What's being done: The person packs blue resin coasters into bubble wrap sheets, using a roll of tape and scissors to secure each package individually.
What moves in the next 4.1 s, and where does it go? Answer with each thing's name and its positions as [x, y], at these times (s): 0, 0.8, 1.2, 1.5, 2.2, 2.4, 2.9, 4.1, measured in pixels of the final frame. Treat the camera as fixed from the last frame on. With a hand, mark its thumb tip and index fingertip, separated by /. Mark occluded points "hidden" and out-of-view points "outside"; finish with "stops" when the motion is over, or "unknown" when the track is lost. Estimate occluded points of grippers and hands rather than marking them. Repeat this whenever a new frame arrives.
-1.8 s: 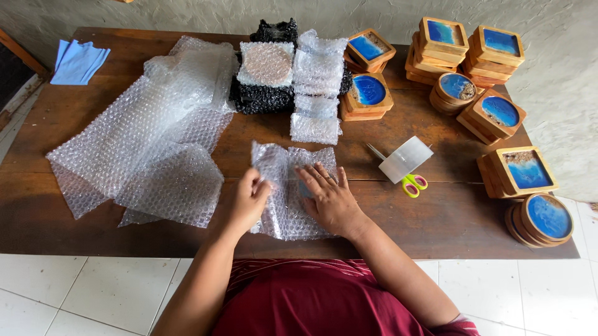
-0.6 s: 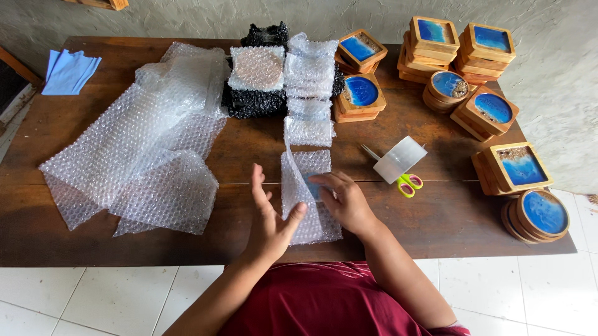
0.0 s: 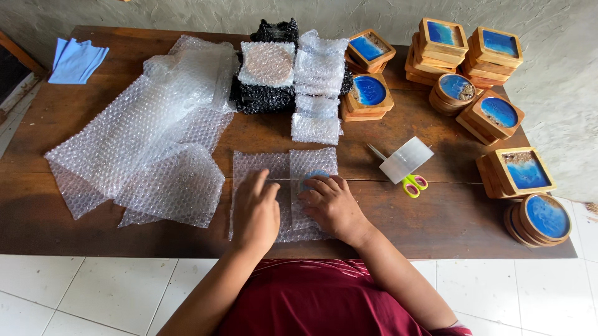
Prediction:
small clear bubble wrap sheet: [286, 194] [298, 193] [291, 191] [292, 192] [291, 192] [290, 192] [289, 194] [333, 187]
round wood and blue resin coaster: [316, 187] [324, 186] [328, 189] [325, 188] [324, 186] [323, 185] [327, 183] [335, 184]
left hand: [269, 199]/[274, 182] [306, 196]/[305, 177] [298, 204]/[308, 161] [311, 206]/[305, 157] [315, 196]/[315, 171] [313, 197]/[311, 172] [256, 190]/[239, 187] [316, 166]/[336, 175]
right hand: [304, 215]/[301, 195] [348, 179]/[346, 178] [329, 193]/[328, 179] [334, 195]/[329, 176] [324, 200]/[322, 175] [328, 195]/[329, 167] [318, 204]/[310, 179] [347, 202]/[346, 155]

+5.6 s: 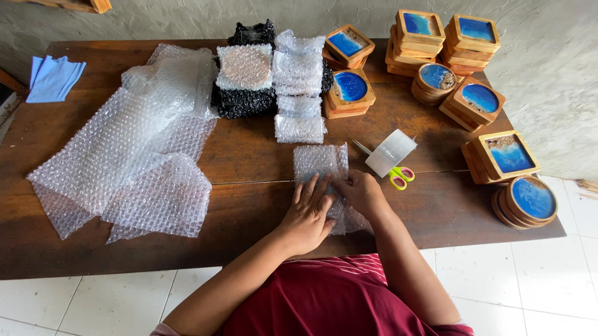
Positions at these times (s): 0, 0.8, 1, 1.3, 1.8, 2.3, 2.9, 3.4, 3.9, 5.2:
small clear bubble wrap sheet: [325, 187] [315, 192] [310, 179] [313, 189] [304, 197] [304, 199] [305, 196] [311, 198] [306, 203] [306, 203]
round wood and blue resin coaster: [326, 189] [315, 189] [313, 189] [310, 188] [305, 195] [304, 195] [306, 193] [311, 194] [306, 194] [306, 194]
roll of clear tape: [391, 153] [391, 153] [391, 153] [391, 153] [391, 153] [391, 153] [391, 153] [391, 153] [389, 153] [302, 146]
green-handled scissors: [388, 167] [388, 167] [388, 167] [388, 167] [388, 167] [388, 167] [388, 167] [388, 167] [387, 171] [294, 139]
left hand: [332, 224]/[332, 203] [304, 180]/[286, 140] [303, 180]/[298, 169] [289, 194]/[288, 187] [296, 219]/[289, 223] [280, 211]/[276, 212] [309, 216]/[307, 209] [312, 207]/[307, 209] [373, 170]/[370, 160] [300, 159]/[287, 146]
right hand: [334, 183]/[339, 185] [327, 175]/[330, 176] [329, 172]/[330, 170] [308, 202]/[313, 196] [317, 213]/[318, 212] [324, 202]/[324, 200] [325, 200]/[325, 194] [376, 182]/[372, 176] [392, 184]/[398, 169] [317, 162]/[315, 157]

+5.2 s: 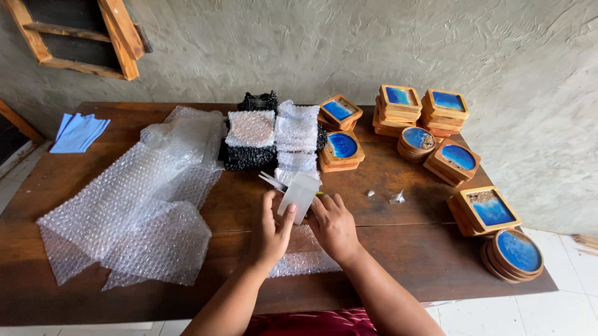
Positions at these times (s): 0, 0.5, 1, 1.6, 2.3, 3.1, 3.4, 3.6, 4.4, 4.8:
green-handled scissors: [292, 190] [310, 204] [312, 200] [312, 205] [317, 198] [325, 192] [326, 190] [328, 189] [305, 250] [323, 220]
left hand: [297, 209]/[286, 196] [292, 194]/[295, 170] [300, 197]/[303, 196] [283, 186]/[283, 192] [293, 190]/[293, 193] [301, 183]/[300, 188] [309, 178]/[300, 187] [307, 194]/[305, 184] [303, 188]/[303, 186] [305, 181]/[306, 185]
right hand: [313, 212]/[311, 207] [312, 212]/[309, 207] [312, 214]/[306, 206] [321, 214]/[315, 194] [299, 216]/[311, 202] [309, 211]/[317, 196] [309, 207]/[318, 192] [310, 206]/[320, 191] [318, 258]/[311, 243] [331, 238]/[328, 220]

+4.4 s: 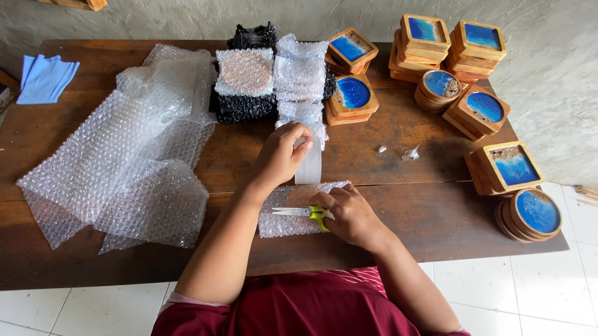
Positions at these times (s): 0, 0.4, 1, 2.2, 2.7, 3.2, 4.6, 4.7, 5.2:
green-handled scissors: [311, 213] [333, 182] [364, 156] [350, 141] [350, 143] [349, 142] [367, 154] [363, 158] [347, 148]
left hand: [309, 144]/[309, 142] [312, 136]/[313, 141] [319, 130]/[314, 141] [305, 149]/[314, 137] [307, 148]/[316, 135] [307, 147]/[315, 136] [307, 150]/[315, 124] stops
right hand: [324, 219]/[317, 205] [341, 200]/[337, 181] [379, 174]/[377, 157] [365, 156]/[354, 134] [363, 161]/[361, 141] [361, 159]/[354, 138] [380, 168]/[379, 150] [371, 169]/[377, 156] [344, 169]/[344, 168]

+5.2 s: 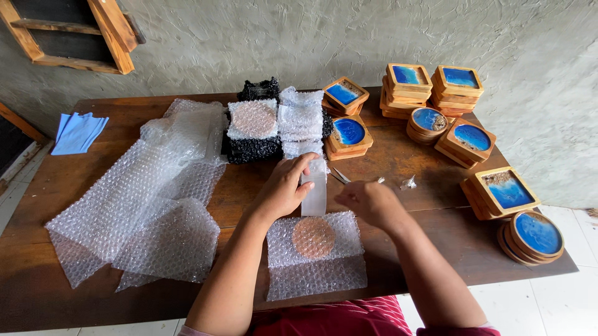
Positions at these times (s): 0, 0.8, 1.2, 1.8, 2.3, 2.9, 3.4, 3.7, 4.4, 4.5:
small clear bubble wrap sheet: [316, 255] [316, 255] [316, 255] [316, 255] [316, 255] [316, 251] [313, 238] stops
roll of clear tape: [314, 197] [308, 149] [302, 152] stops
green-handled scissors: [348, 183] [357, 191] [362, 195] stops
left hand: [310, 187]/[317, 158] [269, 154]/[256, 126] [263, 155]/[253, 129] [296, 207]/[303, 193] [290, 215]/[282, 182] [323, 287]/[312, 274] [310, 259]/[315, 256] [309, 252]/[312, 248] [303, 250]/[311, 246] [305, 250]/[311, 246]
right hand: [346, 202]/[347, 201] [319, 170]/[323, 163] [310, 172]/[312, 168] [310, 185]/[309, 176] [321, 215]/[321, 214] [344, 292]/[347, 259] [345, 243]/[340, 218] [343, 240]/[339, 210] [338, 240]/[335, 205] [339, 232]/[337, 203]

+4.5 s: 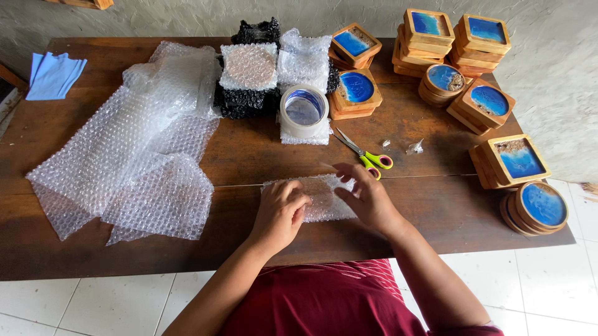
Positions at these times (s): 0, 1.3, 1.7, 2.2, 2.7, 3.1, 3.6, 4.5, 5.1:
roll of clear tape: [304, 109] [304, 109] [304, 109] [304, 109] [304, 109] [304, 109] [303, 110] [319, 142] [328, 156]
left hand: [300, 209]/[307, 205] [311, 204]/[302, 204] [308, 203]/[301, 202] [300, 204]/[307, 198] [301, 205]/[303, 203] [293, 170]/[297, 168] [276, 120]/[276, 112] [300, 140]/[298, 147] [310, 151]/[308, 159]
right hand: [337, 192]/[337, 162] [308, 192]/[312, 188] [308, 193]/[310, 186] [310, 185]/[312, 171] [316, 184]/[315, 171] [320, 175]/[319, 168] [319, 158]/[318, 145] [325, 145]/[334, 139] [326, 149]/[332, 151]

